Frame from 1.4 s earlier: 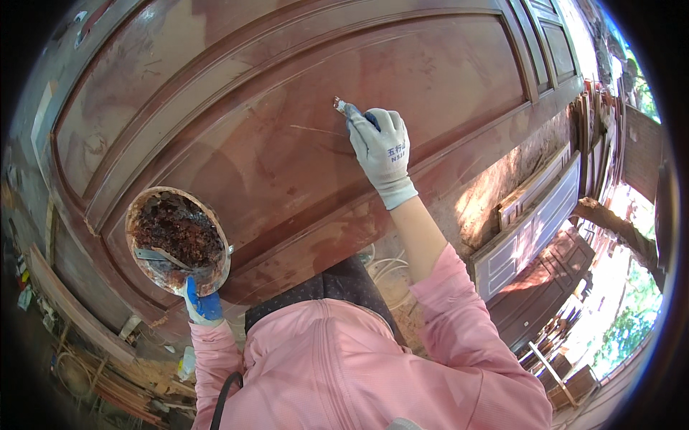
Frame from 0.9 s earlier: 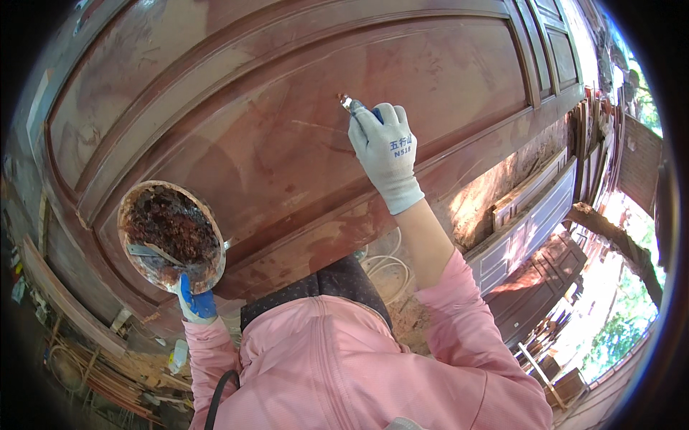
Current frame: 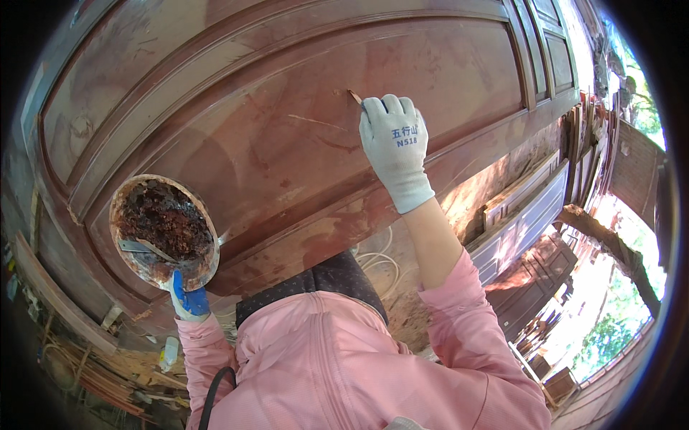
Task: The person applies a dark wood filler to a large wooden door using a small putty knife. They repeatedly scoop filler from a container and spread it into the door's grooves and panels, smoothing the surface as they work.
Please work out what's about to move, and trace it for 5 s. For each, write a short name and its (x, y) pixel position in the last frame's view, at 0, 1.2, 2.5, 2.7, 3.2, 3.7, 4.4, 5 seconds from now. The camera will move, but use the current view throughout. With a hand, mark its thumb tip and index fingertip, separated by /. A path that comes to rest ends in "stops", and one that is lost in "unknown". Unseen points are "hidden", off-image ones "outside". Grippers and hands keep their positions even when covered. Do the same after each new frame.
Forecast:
small putty knife: (357, 100) (368, 93) (345, 100) (348, 102) (350, 105) (353, 91) (342, 96) (342, 107)
left hand: (174, 275)/(173, 258) (332, 181)/(316, 119) unknown
right hand: (368, 114)/(365, 97) (371, 105)/(372, 88) (348, 112)/(347, 101) (353, 113)/(353, 102) (352, 116)/(353, 105) (364, 105)/(360, 92) (350, 116)/(342, 100) (355, 120)/(344, 104)

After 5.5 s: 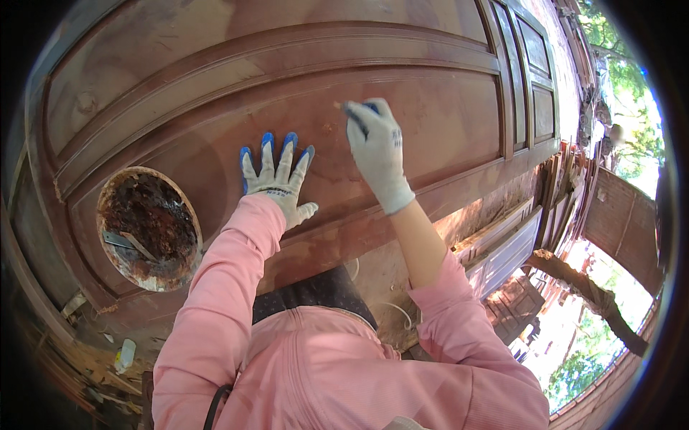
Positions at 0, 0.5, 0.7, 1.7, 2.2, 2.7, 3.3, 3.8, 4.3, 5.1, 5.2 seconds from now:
small putty knife: (343, 107) (328, 61) (331, 56) (334, 141) (332, 117) (335, 39) (333, 43) (407, 115) (420, 207) (434, 272) (436, 272)
right hand: (348, 119)/(345, 106) (330, 74)/(328, 66) (337, 62)/(334, 54) (338, 157)/(335, 144) (339, 131)/(337, 116) (342, 49)/(340, 40) (340, 52)/(338, 42) (404, 124)/(404, 110) (420, 218)/(421, 207) (430, 279)/(434, 269) (433, 282)/(436, 272)

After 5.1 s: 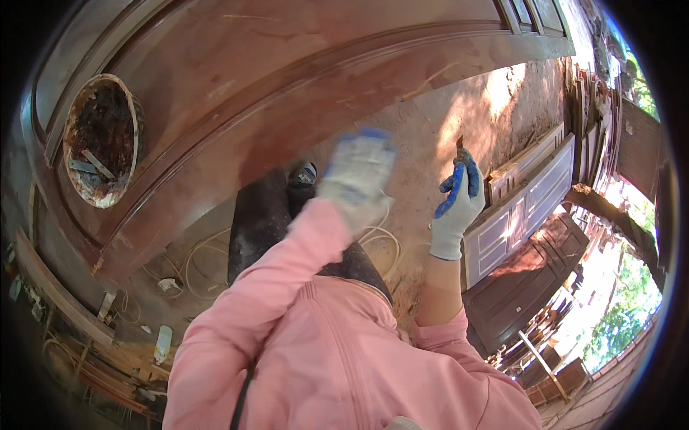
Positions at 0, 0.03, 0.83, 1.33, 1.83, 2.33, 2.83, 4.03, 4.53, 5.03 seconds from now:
round bowl of dark wood filler: (102, 141) (102, 141) (102, 141) (102, 141) (102, 141) (102, 141) (102, 141) (149, 246) (152, 227) (154, 220)
small putty knife: (461, 152) (462, 152) (408, 98) (363, 88) (271, 114) (224, 149) (265, 157) (245, 169) (223, 179) (186, 203)
left hand: (379, 192)/(371, 141) (366, 193)/(353, 142) (214, 196)/(170, 188) (190, 192)/(144, 195) (158, 251)/(126, 251) (213, 215)/(180, 183) (136, 184)/(136, 172) (176, 284)/(172, 265) (180, 263)/(177, 235) (181, 252)/(167, 222)
right hand: (458, 161)/(459, 148) (462, 166)/(464, 153) (416, 112)/(412, 99) (377, 104)/(370, 87) (286, 128)/(280, 110) (237, 164)/(231, 145) (278, 172)/(272, 154) (257, 180)/(249, 161) (235, 192)/(228, 169) (201, 223)/(191, 198)

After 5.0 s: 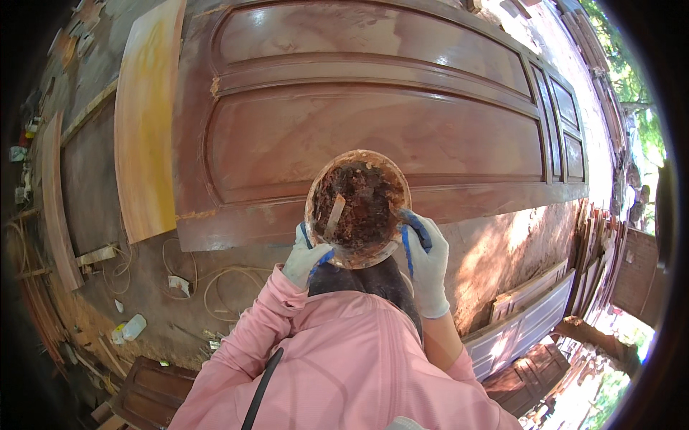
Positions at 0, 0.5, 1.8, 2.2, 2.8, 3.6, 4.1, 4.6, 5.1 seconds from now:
round bowl of dark wood filler: (358, 210) (360, 208) (407, 204) (406, 205) (417, 210) (419, 171) (422, 131) (420, 131) (415, 129)
small putty knife: (399, 213) (402, 215) (452, 222) (440, 215) (431, 200) (498, 220) (495, 198) (487, 195) (491, 193)
left hand: (327, 248)/(320, 221) (329, 240)/(322, 211) (369, 235)/(365, 206) (349, 239)/(358, 218) (357, 245)/(359, 195) (361, 206)/(369, 197) (376, 162)/(379, 137) (376, 163)/(373, 137) (369, 161)/(370, 141)
right hand: (405, 229)/(404, 212) (405, 229)/(403, 212) (459, 239)/(456, 221) (443, 227)/(443, 213) (428, 210)/(433, 202) (501, 231)/(497, 220) (494, 210)/(497, 199) stops

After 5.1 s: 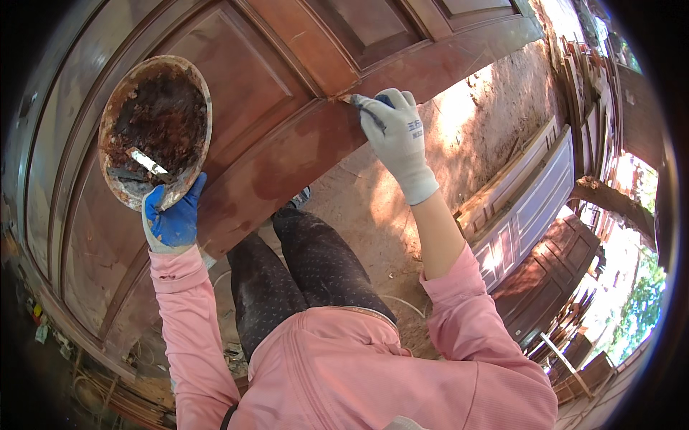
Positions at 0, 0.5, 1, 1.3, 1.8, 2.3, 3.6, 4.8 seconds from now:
round bowl of dark wood filler: (156, 133) (155, 134) (156, 134) (157, 133) (158, 131) (161, 130) (172, 134) (173, 135)
small putty knife: (349, 99) (361, 92) (370, 90) (371, 86) (356, 99) (347, 105) stops
left hand: (156, 191)/(163, 156) (156, 192)/(161, 156) (158, 192)/(161, 156) (159, 191)/(160, 155) (160, 188)/(161, 152) (160, 187)/(163, 152) (177, 194)/(179, 163) (188, 212)/(198, 189)
right hand: (364, 114)/(357, 99) (374, 106)/(367, 91) (379, 104)/(374, 88) (379, 102)/(374, 88) (367, 113)/(361, 97) (357, 121)/(348, 106) (345, 124)/(349, 109) (353, 115)/(359, 107)

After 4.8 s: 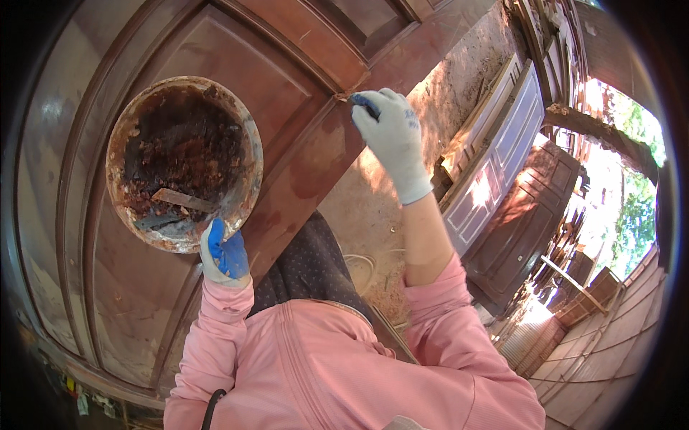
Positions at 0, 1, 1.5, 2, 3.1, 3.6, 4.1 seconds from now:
small putty knife: (349, 99) (359, 83) (345, 81) (345, 83) (339, 70) (348, 75) (328, 68)
left hand: (221, 232)/(221, 207) (220, 230)/(222, 211) (362, 198)/(326, 153) (358, 171)/(340, 119) (356, 166)/(339, 116) unknown
right hand: (357, 106)/(359, 97) (370, 77)/(366, 78) (363, 90)/(353, 75) (364, 92)/(350, 76) (344, 52)/(346, 57) (353, 58)/(356, 65) (347, 65)/(334, 57)

